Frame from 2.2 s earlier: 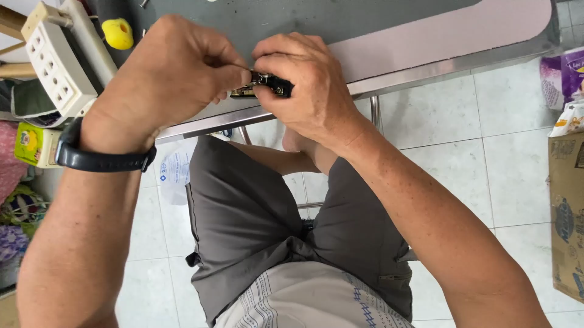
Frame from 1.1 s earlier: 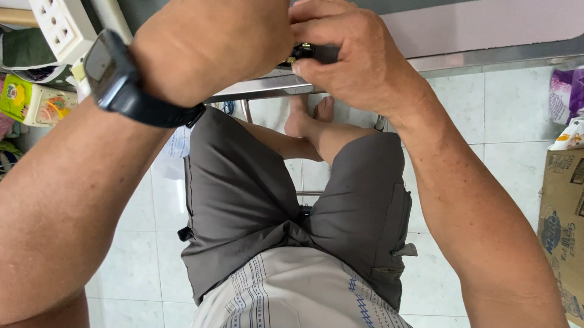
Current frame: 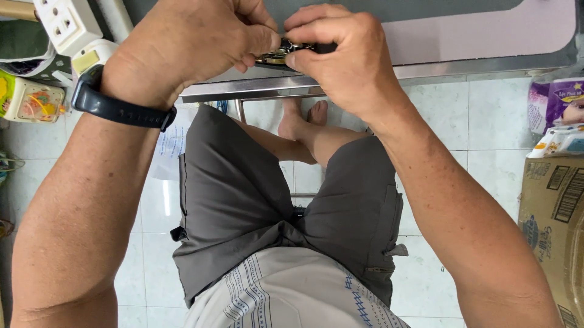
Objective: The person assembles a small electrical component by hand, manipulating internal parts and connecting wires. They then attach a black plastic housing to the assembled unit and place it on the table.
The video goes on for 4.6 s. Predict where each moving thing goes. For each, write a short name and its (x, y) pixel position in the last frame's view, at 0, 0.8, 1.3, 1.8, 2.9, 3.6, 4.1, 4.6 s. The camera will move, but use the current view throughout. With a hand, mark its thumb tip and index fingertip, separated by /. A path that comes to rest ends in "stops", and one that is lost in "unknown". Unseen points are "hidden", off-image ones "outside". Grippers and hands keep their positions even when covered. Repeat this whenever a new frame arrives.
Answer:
black electrical switch assembly with brass contacts: (284, 53) (289, 51) (296, 52) (294, 56) (292, 62) (298, 61) (302, 55) (296, 54)
left hand: (271, 43)/(270, 52) (272, 41)/(273, 53) (286, 51)/(287, 31) (292, 50)/(288, 41) (293, 61)/(296, 51) (279, 59)/(298, 52) (295, 70)/(301, 49) (299, 56)/(300, 47)
right hand: (291, 57)/(285, 40) (291, 54)/(287, 44) (297, 61)/(283, 41) (305, 45)/(294, 42) (307, 46)/(305, 53) (298, 74)/(312, 57) (300, 68)/(318, 46) (293, 55)/(307, 47)

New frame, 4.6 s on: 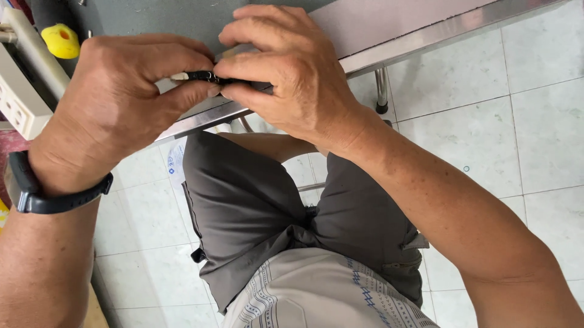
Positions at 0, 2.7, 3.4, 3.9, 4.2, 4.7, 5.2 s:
black electrical switch assembly with brass contacts: (215, 80) (210, 72) (199, 88) (205, 86) stops
left hand: (217, 82)/(216, 73) (208, 95)/(177, 44) (182, 92)/(178, 75) (180, 77)/(182, 71) (180, 80)/(186, 77) (185, 79)/(185, 70) (195, 80)/(201, 60)
right hand: (217, 80)/(223, 70) (212, 51)/(220, 55) (214, 80)/(227, 71) (224, 82)/(211, 69) (217, 70)/(223, 85) (223, 60)/(230, 85) (220, 64)/(234, 86)

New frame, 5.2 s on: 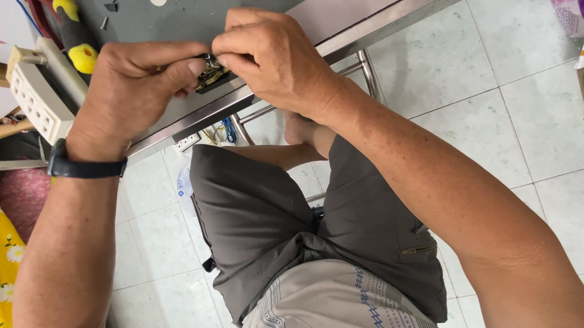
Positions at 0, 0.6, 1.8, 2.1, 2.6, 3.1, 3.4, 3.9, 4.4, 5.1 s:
black electrical switch assembly with brass contacts: (214, 73) (218, 73) (223, 65) (227, 66) (225, 69) (222, 67) (222, 68) (224, 68) (215, 66) (211, 67)
left hand: (203, 67)/(207, 51) (205, 75)/(206, 53) (192, 65)/(199, 63) (193, 55)/(181, 72) (154, 59)/(155, 78) (199, 69)/(194, 59) (197, 60)/(197, 66) (193, 52)/(181, 74) (201, 63)/(196, 64) (212, 81)/(197, 57)
right hand: (223, 46)/(237, 66) (229, 64)/(227, 67) (246, 106)/(244, 85) (288, 171)/(287, 162) (289, 174)/(288, 163) (288, 174)/(286, 164) (288, 174)/(286, 164) (285, 158)/(285, 167) (233, 62)/(225, 45) (217, 50)/(229, 60)

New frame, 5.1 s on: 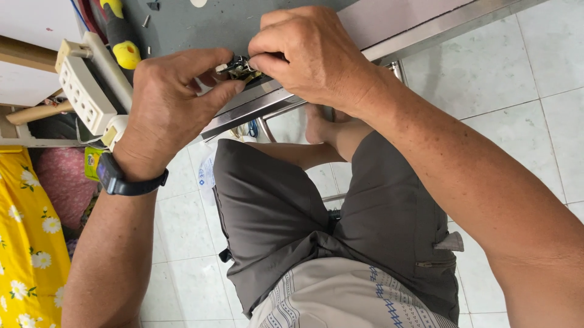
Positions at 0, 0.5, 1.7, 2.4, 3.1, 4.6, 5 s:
left hand: (243, 85)/(231, 61) (255, 76)/(241, 49) (257, 80)/(244, 47) (249, 68)/(241, 46) (246, 68)/(240, 41) (258, 76)/(243, 52) (254, 63)/(242, 51)
right hand: (250, 55)/(261, 65) (251, 50)/(274, 70) (255, 51)/(264, 66) (253, 50)/(278, 70) (269, 50)/(276, 69) (257, 39)/(262, 59) (256, 39)/(266, 61)

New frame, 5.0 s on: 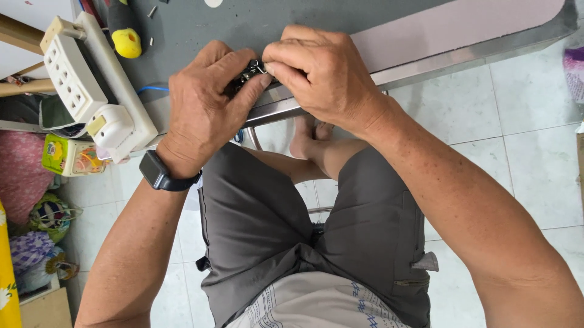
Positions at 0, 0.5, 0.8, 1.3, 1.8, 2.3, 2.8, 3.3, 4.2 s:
black electrical switch assembly with brass contacts: (253, 74) (253, 74) (258, 73) (261, 78) (266, 83) (265, 84) (257, 84) (258, 88) (266, 89)
left hand: (269, 73)/(257, 60) (260, 72)/(258, 58) (258, 73)/(256, 59) (255, 69)/(236, 87) (253, 76)/(230, 88) (239, 71)/(220, 102) (248, 40)/(233, 49) (213, 51)/(219, 60) (242, 69)/(223, 84)
right hand: (275, 50)/(283, 73) (274, 52)/(281, 73) (272, 54)/(271, 72) (274, 68)/(264, 68) (272, 70)/(269, 75) (272, 65)/(267, 73) (259, 68)/(301, 63) (261, 69)/(307, 66) (259, 67)/(284, 83)

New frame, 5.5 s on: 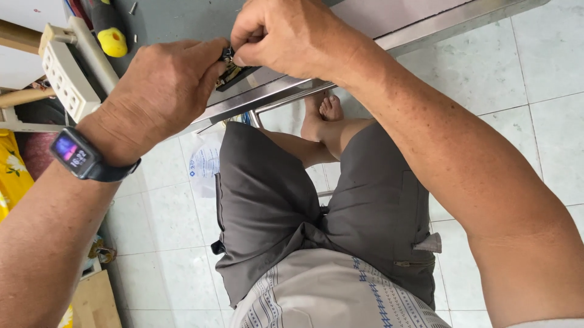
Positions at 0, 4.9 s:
left hand: (219, 62)/(208, 70) (215, 51)/(174, 77)
right hand: (244, 55)/(255, 66) (232, 46)/(238, 57)

